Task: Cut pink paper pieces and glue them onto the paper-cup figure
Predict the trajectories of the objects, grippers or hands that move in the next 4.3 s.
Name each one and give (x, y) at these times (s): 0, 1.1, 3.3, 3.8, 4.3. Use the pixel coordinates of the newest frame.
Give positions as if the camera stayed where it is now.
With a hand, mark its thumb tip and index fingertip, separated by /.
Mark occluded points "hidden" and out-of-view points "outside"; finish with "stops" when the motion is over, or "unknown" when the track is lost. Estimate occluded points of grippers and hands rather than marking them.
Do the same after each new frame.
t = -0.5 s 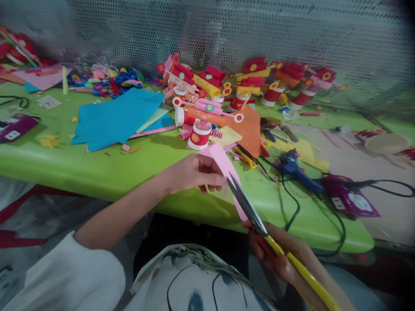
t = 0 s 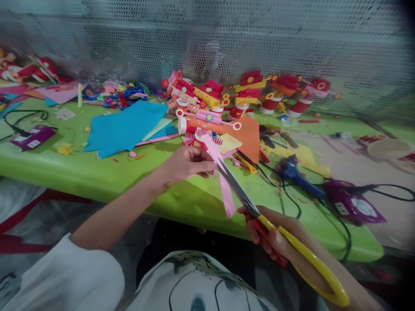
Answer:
large scissors with yellow and red handles: (258, 216) (253, 217) (264, 209) (265, 211) (267, 213)
pink paper sheet: (217, 162) (218, 158) (223, 158) (229, 163) (231, 164)
left hand: (221, 171)/(214, 168) (220, 170)/(217, 170) (213, 172)/(225, 154) (217, 182)/(234, 165) (216, 185)/(235, 168)
right hand: (269, 232)/(239, 218) (249, 230)/(233, 206) (273, 226)/(242, 211) unknown

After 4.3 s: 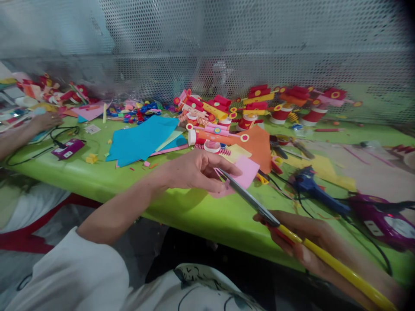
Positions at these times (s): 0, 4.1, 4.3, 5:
large scissors with yellow and red handles: (278, 225) (269, 226) (269, 227) (276, 226)
pink paper sheet: (237, 175) (239, 160) (239, 160) (236, 157)
left hand: (224, 194)/(242, 179) (237, 195)/(245, 157) (238, 195)/(244, 158) (231, 192)/(238, 151)
right hand: (289, 247)/(255, 219) (282, 248)/(244, 222) (279, 247)/(243, 222) (289, 244)/(253, 218)

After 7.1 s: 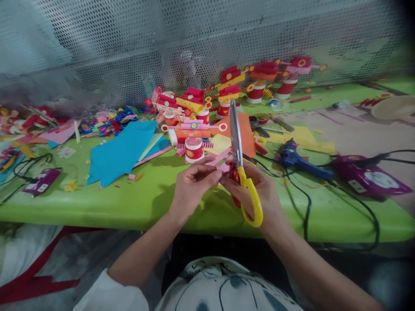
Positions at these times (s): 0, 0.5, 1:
large scissors with yellow and red handles: (241, 169) (271, 181) (264, 187)
small pink paper piece: (224, 168) (219, 162) (209, 166)
left hand: (223, 173)/(219, 170) (220, 164)/(218, 164) (213, 173)/(211, 169)
right hand: (216, 177)/(224, 165) (259, 191)/(257, 176) (253, 203)/(253, 180)

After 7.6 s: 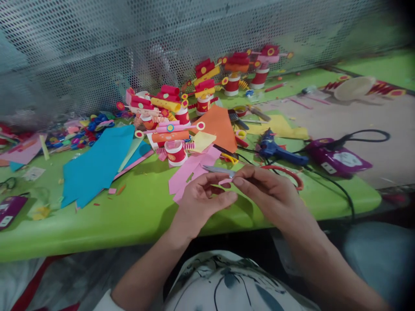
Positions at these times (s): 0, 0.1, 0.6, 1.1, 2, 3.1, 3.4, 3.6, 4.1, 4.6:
small pink paper piece: (226, 181) (232, 182) (233, 185) (233, 183) (232, 184) (233, 183) (228, 182) (230, 184) (230, 186) (226, 190)
left hand: (240, 193)/(228, 177) (237, 186)/(228, 183) (234, 185)/(230, 187) (233, 185)/(232, 185) (234, 185)/(228, 183) (237, 188)/(231, 185) (231, 182)/(226, 182) (233, 186)/(228, 185) (230, 186)/(230, 183) (226, 192)/(227, 190)
right hand: (233, 180)/(233, 184) (235, 182)/(235, 188) (242, 183)/(249, 183) (235, 185)/(233, 182) (235, 186)/(233, 184) (231, 180)/(233, 185) (239, 176)/(231, 176) (232, 182)/(232, 184) (239, 189)/(235, 189) (234, 190)/(229, 190)

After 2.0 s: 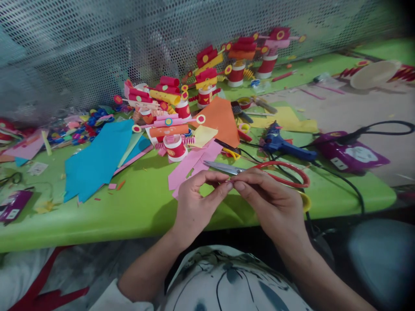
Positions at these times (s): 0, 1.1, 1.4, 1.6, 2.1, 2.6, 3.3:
small pink paper piece: (231, 181) (233, 180) (228, 179) (230, 181) (230, 183) (225, 187) (229, 182)
left hand: (233, 182)/(228, 179) (237, 185)/(231, 182) (231, 179)/(226, 178) (233, 183)/(228, 182) (230, 183)/(230, 179) (226, 189)/(227, 187) (224, 184)/(228, 186)
right hand: (235, 183)/(233, 181) (231, 176)/(233, 182) (239, 172)/(231, 173) (232, 179)/(232, 180) (240, 186)/(234, 186) (234, 187)/(228, 187) (286, 165)/(281, 159)

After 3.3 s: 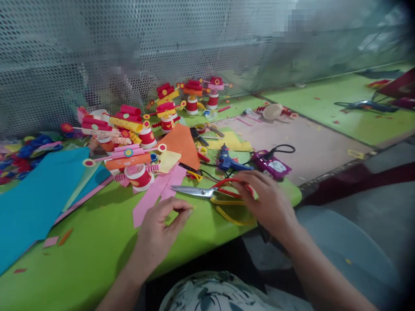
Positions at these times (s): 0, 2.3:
small pink paper piece: (192, 207) (182, 212)
blue hot glue gun: (230, 163) (245, 184)
left hand: (188, 210)/(191, 211) (181, 212)/(180, 212)
right hand: (234, 182)/(230, 178) (239, 195)/(237, 209)

